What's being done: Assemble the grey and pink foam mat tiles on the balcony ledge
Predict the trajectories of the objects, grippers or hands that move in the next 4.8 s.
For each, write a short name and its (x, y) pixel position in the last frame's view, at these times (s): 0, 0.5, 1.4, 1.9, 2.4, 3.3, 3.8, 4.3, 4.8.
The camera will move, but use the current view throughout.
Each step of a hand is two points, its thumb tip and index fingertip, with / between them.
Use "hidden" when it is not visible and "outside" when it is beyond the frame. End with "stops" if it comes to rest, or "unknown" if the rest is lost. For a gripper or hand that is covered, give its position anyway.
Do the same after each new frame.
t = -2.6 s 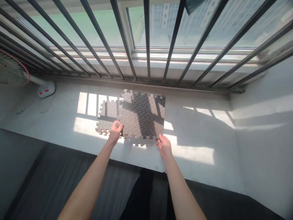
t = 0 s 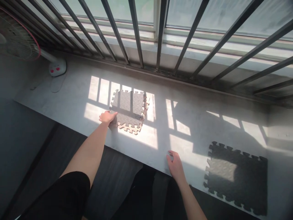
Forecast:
grey foam mat tile: (128, 108) (129, 104) (231, 127) (234, 128) (236, 129) (240, 129) stops
left hand: (117, 113)/(110, 113) (116, 107)/(111, 106) (222, 128)/(212, 125) (223, 131)/(215, 127) (219, 137)/(214, 128) (231, 158)/(227, 145) (239, 165)/(238, 152) (241, 164)/(238, 153) (228, 159)/(225, 145)
right hand: (168, 155)/(168, 152) (172, 161)/(171, 158) (252, 196)/(238, 189) (250, 193)/(239, 188) (256, 175)/(252, 165) (245, 161)/(248, 153) (243, 162)/(248, 155) (241, 165)/(244, 154) (245, 165)/(249, 155)

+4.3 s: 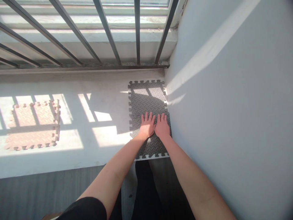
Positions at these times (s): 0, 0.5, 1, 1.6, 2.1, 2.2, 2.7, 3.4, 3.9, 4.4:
pink foam mat tile: (33, 125) (33, 125) (33, 125) (44, 126) (39, 126) (40, 127) (98, 132) (113, 140) stops
left hand: (155, 125)/(154, 117) (146, 125)/(144, 115) (116, 124)/(119, 116) (14, 138)/(4, 139) (17, 135)/(8, 140) (12, 135)/(6, 139) (78, 139)/(69, 137) (102, 149)/(91, 146) (128, 150)/(129, 139) (130, 151)/(134, 143)
right hand: (156, 125)/(159, 115) (157, 124)/(160, 115) (139, 127)/(142, 118) unknown

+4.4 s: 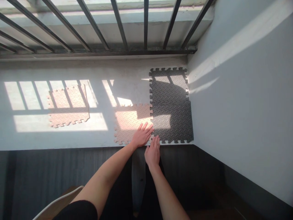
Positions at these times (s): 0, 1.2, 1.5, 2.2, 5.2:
pink foam mat tile: (69, 106) (69, 106) (69, 106) (69, 106) (133, 87)
left hand: (150, 135)/(154, 128) (153, 135)/(153, 125) (153, 130)/(154, 121) (158, 117)/(153, 109) (120, 97)/(117, 97)
right hand: (150, 147)/(154, 138) (148, 153)/(150, 141) (147, 154)/(150, 141) (148, 155)/(149, 142) (145, 97)/(146, 99)

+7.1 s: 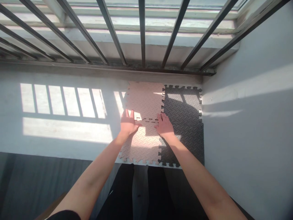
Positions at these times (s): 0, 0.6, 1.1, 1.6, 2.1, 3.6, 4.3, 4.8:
left hand: (141, 123)/(133, 110) (139, 122)/(134, 113) (138, 124)/(136, 115) (137, 125)/(139, 117) (135, 127)/(131, 117) (141, 126)/(136, 118) stops
right hand: (156, 125)/(158, 114) (156, 126)/(158, 116) (152, 128)/(153, 118) (148, 128)/(146, 119) (141, 128)/(139, 120) (158, 119)/(160, 111) (161, 98)/(162, 92) (162, 94)/(161, 88)

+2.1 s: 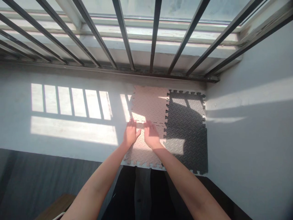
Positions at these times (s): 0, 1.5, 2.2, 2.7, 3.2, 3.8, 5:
left hand: (140, 129)/(136, 120) (146, 129)/(141, 120) (146, 130)/(141, 121) (146, 130)/(141, 121) (145, 129)/(142, 120) (151, 168)/(148, 151) (141, 125)/(137, 117)
right hand: (146, 131)/(144, 123) (163, 122)/(164, 115) (166, 102)/(167, 96) (167, 98)/(166, 93) (152, 112)/(152, 104) (146, 110)/(147, 102) (155, 134)/(159, 125)

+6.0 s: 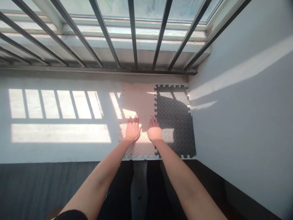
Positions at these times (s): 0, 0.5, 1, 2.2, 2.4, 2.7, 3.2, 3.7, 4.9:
right hand: (151, 128)/(151, 120) (149, 97)/(154, 89) (149, 126)/(153, 118) unknown

